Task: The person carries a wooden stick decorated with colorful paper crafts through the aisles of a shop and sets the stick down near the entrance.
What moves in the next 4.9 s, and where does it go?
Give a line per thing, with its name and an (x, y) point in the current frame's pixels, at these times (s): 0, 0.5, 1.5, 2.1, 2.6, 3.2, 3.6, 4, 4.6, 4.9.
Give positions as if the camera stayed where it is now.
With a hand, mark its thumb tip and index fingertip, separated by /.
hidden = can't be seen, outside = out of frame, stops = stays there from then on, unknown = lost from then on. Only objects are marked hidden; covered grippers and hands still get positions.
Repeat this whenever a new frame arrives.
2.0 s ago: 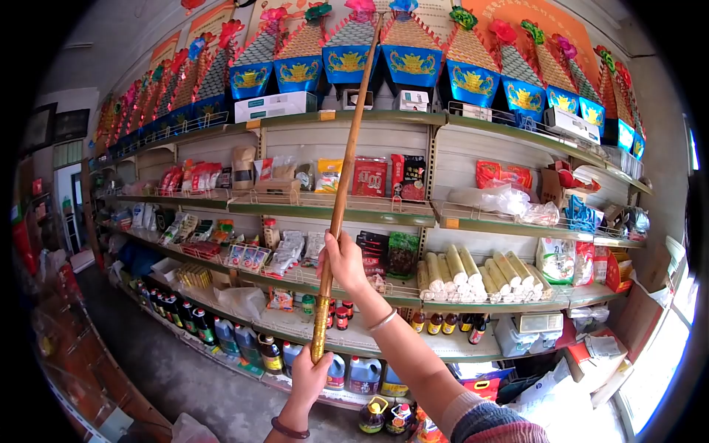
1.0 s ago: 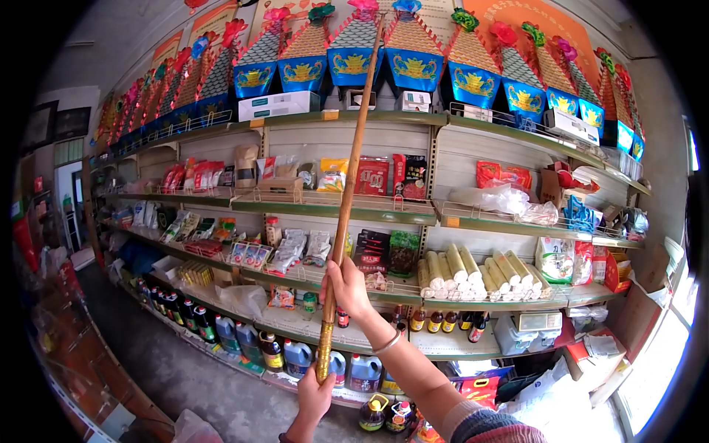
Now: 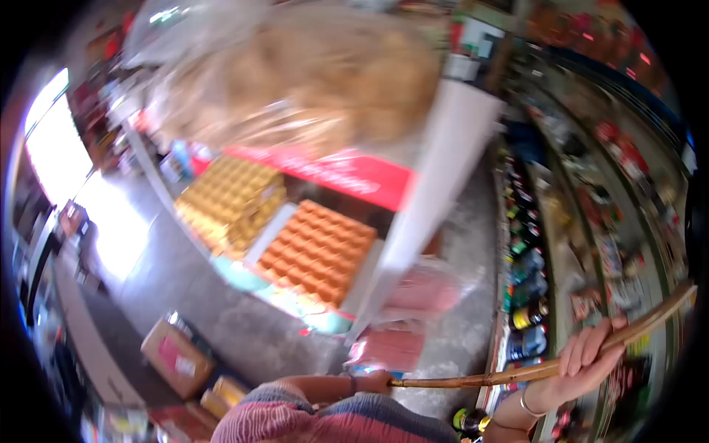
long wooden stick with hook: (543, 370) (353, 337) (100, 173) (89, 145) (82, 156) (71, 147) (63, 153) (72, 155) (65, 151) (62, 151)
left hand: (390, 390)/(390, 386) (310, 378)/(308, 374) (147, 281)/(140, 277) (102, 217)/(102, 216) (89, 207)/(89, 208) (79, 199)/(80, 201) (72, 186)/(69, 184) (74, 182)/(74, 182) (64, 193)/(63, 194) (63, 199)/(63, 201)
right hand: (626, 348)/(617, 313) (255, 386)/(232, 320) (69, 179)/(66, 179) (67, 149)/(66, 150) (69, 140)/(68, 142) (73, 136)/(72, 139) (65, 140)/(65, 143) (66, 144)/(65, 146) (65, 149)/(66, 150) (62, 151)/(63, 152)

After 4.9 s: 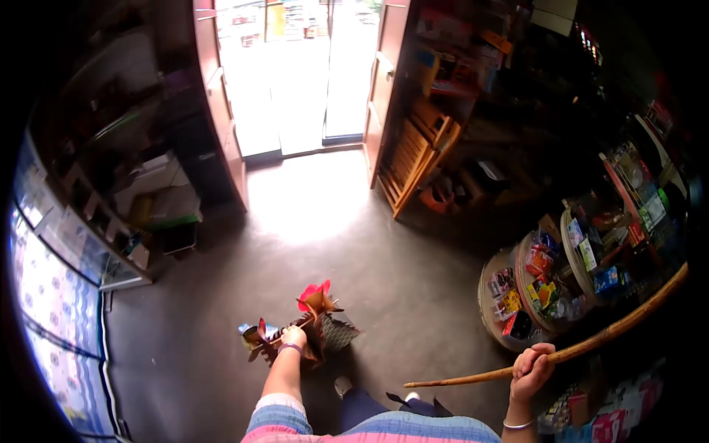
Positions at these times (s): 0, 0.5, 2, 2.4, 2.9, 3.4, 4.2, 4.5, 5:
long wooden stick with hook: (548, 360) (564, 306) (430, 273) (465, 330) (494, 323) (522, 241) (521, 150) (536, 136) (558, 123)
pair of colorful paper pagodas with flower tops: (308, 332) (317, 337) (370, 209) (373, 204) (413, 185) (456, 142) (482, 116) (512, 109) (552, 116)
left hand: (300, 333)/(296, 331) (307, 348)/(306, 350) (391, 124)/(408, 119) (437, 137)/(444, 125) (477, 120)/(482, 109) (553, 184)/(556, 160) (473, 108)/(468, 100) (506, 102)/(505, 100) (532, 101)/(532, 97)
right hand: (546, 356)/(534, 351) (513, 338)/(510, 337) (493, 395)/(485, 402) (488, 391)/(486, 390) (508, 374)/(505, 377) (532, 309)/(528, 314) (529, 192)/(526, 197) (536, 172)/(532, 176) (548, 147)/(544, 149)

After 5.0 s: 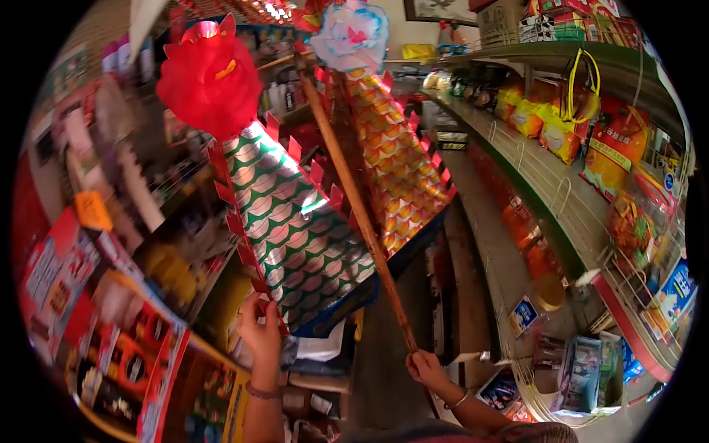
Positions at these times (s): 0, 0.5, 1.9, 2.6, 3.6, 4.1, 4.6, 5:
long wooden stick with hook: (371, 238) (376, 161) (377, 92) (380, 81) (364, 74) (356, 72) stops
pair of colorful paper pagodas with flower tops: (327, 188) (355, 115) (358, 55) (369, 55) (364, 54) (357, 53) stops
left hand: (273, 302)/(262, 293) (334, 176)/(328, 167) (391, 125)/(389, 124) (391, 119)/(386, 117) (373, 97)/(371, 97) (368, 98)/(363, 97) (363, 94)/(358, 93) (363, 95)/(358, 94)
right hand: (413, 352)/(408, 364) (397, 219)/(393, 229) (386, 104)/(383, 104) (381, 83)/(379, 86) (368, 83)/(367, 80) (361, 79)/(360, 76) (357, 75)/(354, 73) (356, 77)/(353, 75)

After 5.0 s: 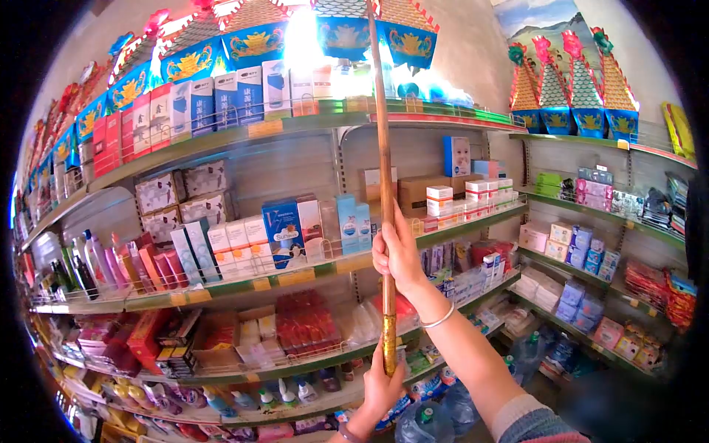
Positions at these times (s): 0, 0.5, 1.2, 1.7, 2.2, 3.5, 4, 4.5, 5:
long wooden stick with hook: (385, 177) (370, 181) (385, 180) (396, 175) (389, 176) (387, 193) (398, 191) (416, 188) (455, 194)
pair of colorful paper pagodas with flower tops: (377, 31) (359, 38) (367, 35) (379, 25) (381, 33) (368, 35) (372, 31) (378, 27) (424, 37)
left hand: (402, 362)/(381, 339) (402, 370)/(379, 347) (415, 376)/(392, 352) (422, 372)/(395, 347) (421, 375)/(395, 351) (424, 393)/(395, 370) (426, 395)/(406, 375) (438, 376)/(413, 354) (459, 371)/(442, 349)
right hand: (384, 225)/(389, 199) (371, 231)/(377, 206) (389, 238)/(391, 213) (400, 226)/(399, 199) (394, 234)/(393, 208) unknown

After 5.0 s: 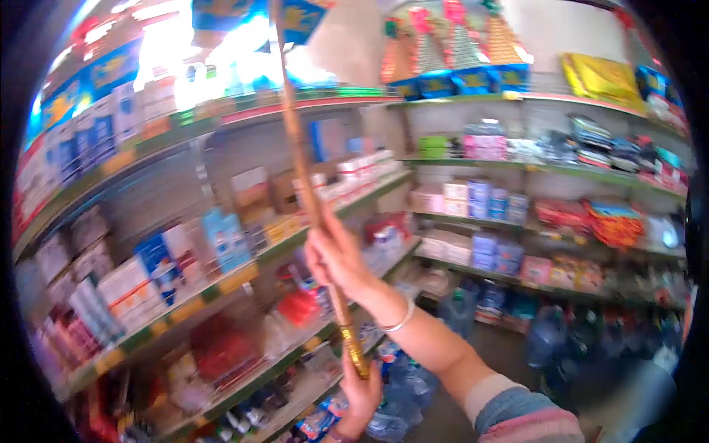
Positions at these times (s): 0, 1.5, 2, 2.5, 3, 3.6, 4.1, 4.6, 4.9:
long wooden stick with hook: (305, 183) (441, 158) (441, 152) (458, 144) (455, 149) (451, 152) (451, 157) (422, 172) (443, 200)
pair of colorful paper pagodas with flower tops: (260, 20) (395, 65) (405, 71) (424, 70) (438, 74) stops
left hand: (375, 365)/(348, 348) (485, 270)/(467, 258) (494, 247)/(477, 241) (510, 227)/(494, 222) (514, 240)/(498, 236) (511, 251)/(497, 244) (511, 265)/(498, 260) (491, 310)/(483, 307) (472, 357)/(465, 355)
right hand: (315, 232)/(317, 199) (455, 188)/(451, 175) (463, 181)/(457, 172) (478, 167)/(471, 159) (485, 180)/(477, 171) (488, 191)/(479, 182) (491, 199)/(482, 190) (491, 227)/(477, 222) (492, 196)/(469, 194)

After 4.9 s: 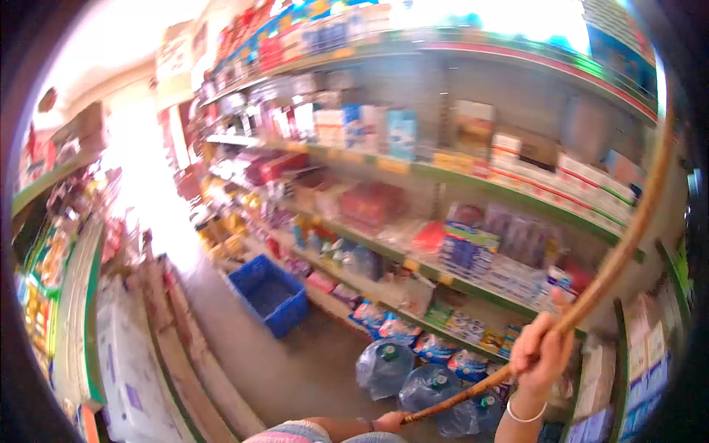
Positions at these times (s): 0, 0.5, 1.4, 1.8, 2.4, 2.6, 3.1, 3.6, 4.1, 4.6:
long wooden stick with hook: (593, 293) (318, 276) (229, 215) (197, 200) (188, 185) (183, 181) (174, 173) (177, 170) (174, 167) (183, 164)
left hand: (407, 422)/(414, 416) (278, 360)/(275, 350) (207, 296)/(206, 293) (191, 259)/(189, 257) (180, 224)/(181, 223) (174, 219)/(174, 218) (165, 207)/(166, 206) (163, 200)/(163, 200) (165, 191)/(166, 190) (168, 191)/(169, 190)
right hand: (557, 334)/(555, 289) (242, 225)/(249, 210) (199, 180)/(199, 177) (170, 179)/(170, 177) (169, 171)/(171, 170) (166, 168)/(166, 169) stops

